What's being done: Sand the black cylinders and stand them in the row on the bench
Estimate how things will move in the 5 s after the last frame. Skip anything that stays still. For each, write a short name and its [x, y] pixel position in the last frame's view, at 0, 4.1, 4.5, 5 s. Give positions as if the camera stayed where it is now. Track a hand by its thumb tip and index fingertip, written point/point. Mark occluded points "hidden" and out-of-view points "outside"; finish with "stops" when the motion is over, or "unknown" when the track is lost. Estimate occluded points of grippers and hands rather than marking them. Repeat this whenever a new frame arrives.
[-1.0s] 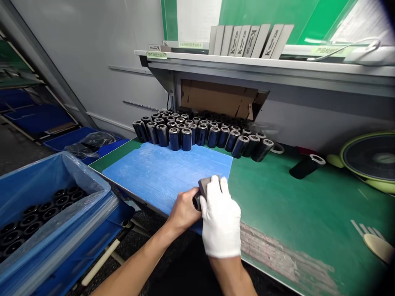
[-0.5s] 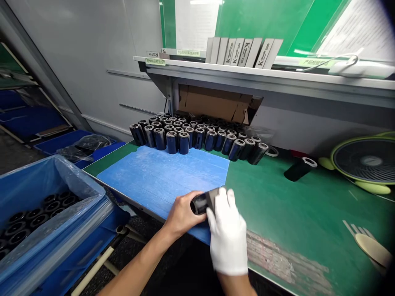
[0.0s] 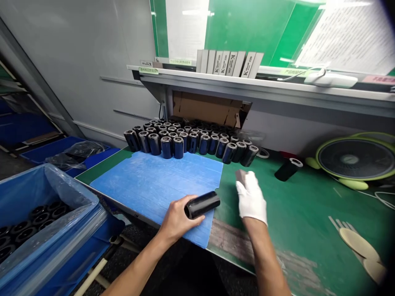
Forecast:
glossy black cylinder: [202, 205] [213, 206] [202, 201] [199, 214]
gray sanding sponge: [241, 178] [287, 227] [244, 224] [228, 221]
left hand: [202, 216]/[200, 197] [215, 220]/[208, 199] [206, 214]/[204, 195] [203, 224]/[200, 203]
right hand: [240, 184]/[247, 175] [300, 239]/[296, 215] [259, 224]/[251, 206] [227, 230]/[234, 209]

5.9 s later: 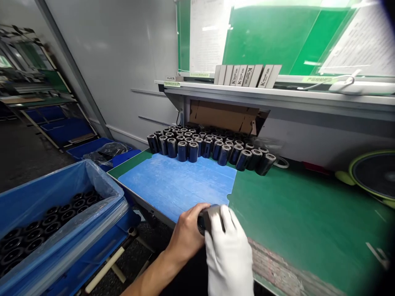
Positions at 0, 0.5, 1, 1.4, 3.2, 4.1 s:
glossy black cylinder: [207, 219] [211, 222] [211, 217] [220, 217] [225, 217] [214, 219]
gray sanding sponge: [214, 218] [214, 233] [230, 196] [216, 227] hidden [219, 206]
left hand: [209, 226]/[213, 208] [209, 226]/[214, 209] [216, 226]/[213, 208] [218, 226]/[218, 209] [219, 228]/[221, 213] [219, 223]/[220, 209]
right hand: [210, 229]/[209, 211] [207, 230]/[207, 214] [232, 205]/[233, 188] [215, 233]/[218, 212] unknown

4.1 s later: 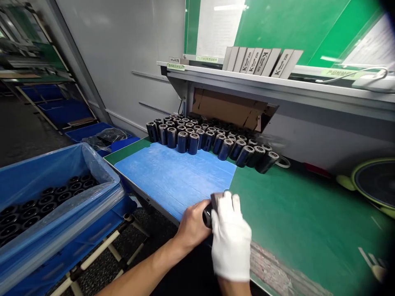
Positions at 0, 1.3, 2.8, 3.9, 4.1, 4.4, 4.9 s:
glossy black cylinder: [210, 214] [231, 208] [221, 208] [214, 209] [210, 211] [209, 212] [221, 214]
gray sanding sponge: [217, 201] [217, 205] [217, 214] [224, 209] [218, 194] [217, 192] [215, 224]
left hand: [215, 218]/[218, 204] [233, 217]/[226, 211] [212, 215]/[217, 205] [216, 220]/[216, 202] [215, 218]/[217, 204] [213, 217]/[217, 205] [212, 214]/[218, 208]
right hand: [217, 220]/[216, 201] [215, 225]/[217, 209] [216, 221]/[222, 200] [227, 220]/[233, 200] [218, 215]/[222, 196] [217, 216]/[222, 197] [214, 219]/[219, 200]

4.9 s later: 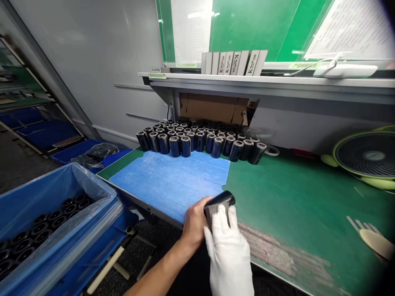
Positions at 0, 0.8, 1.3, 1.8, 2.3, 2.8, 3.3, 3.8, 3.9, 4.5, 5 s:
glossy black cylinder: [219, 204] [214, 198] [215, 200] [213, 197] [217, 196] [212, 201] [210, 197] [214, 199] [212, 196] [197, 198] [203, 199]
gray sanding sponge: [214, 214] [230, 180] [225, 199] [224, 178] [222, 186] [220, 195] [215, 184] [221, 195] [215, 174] [204, 188] [212, 199]
left hand: [211, 206]/[216, 199] [216, 211]/[214, 198] [215, 209]/[214, 192] [215, 208]/[215, 191] [215, 207]/[214, 192] [215, 208]/[216, 192] [217, 207]/[218, 196] [218, 208]/[218, 196] [217, 207]/[216, 193] [202, 207]/[202, 189] [202, 206]/[202, 188]
right hand: [212, 210]/[215, 192] [231, 195]/[233, 182] [227, 205]/[234, 188] [220, 199]/[220, 184] unknown

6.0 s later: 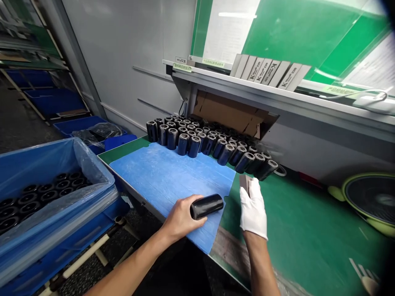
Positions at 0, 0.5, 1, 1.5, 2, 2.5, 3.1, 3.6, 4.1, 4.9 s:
glossy black cylinder: [207, 206] [205, 207] [204, 205] [207, 210] [204, 209] [199, 213] [204, 209] [207, 208] [207, 210] [207, 212]
gray sanding sponge: [245, 184] [219, 191] [219, 192] [244, 184] [217, 196] [203, 203] [220, 191] [234, 190] [226, 208] [214, 217]
right hand: [240, 188]/[250, 178] [220, 206]/[222, 191] [221, 206]/[223, 191] [239, 188]/[245, 180] [215, 208]/[221, 192] [214, 206]/[218, 190] [214, 202]/[222, 187] [234, 198]/[238, 188] [215, 225]/[223, 204] [214, 228]/[219, 205]

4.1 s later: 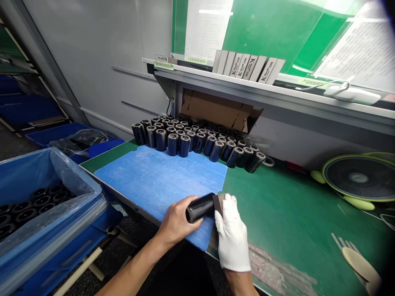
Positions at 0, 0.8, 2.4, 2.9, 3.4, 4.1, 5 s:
glossy black cylinder: [201, 208] [201, 210] [199, 204] [199, 211] [197, 205] [201, 203] [202, 197]
gray sanding sponge: [219, 204] [208, 214] hidden hidden [267, 226] [214, 193] [211, 177]
left hand: [198, 220]/[200, 200] [198, 220]/[202, 201] [196, 197]/[200, 197] [201, 215]/[198, 202] [208, 209]/[198, 194] [201, 215]/[204, 203] [205, 216]/[205, 202]

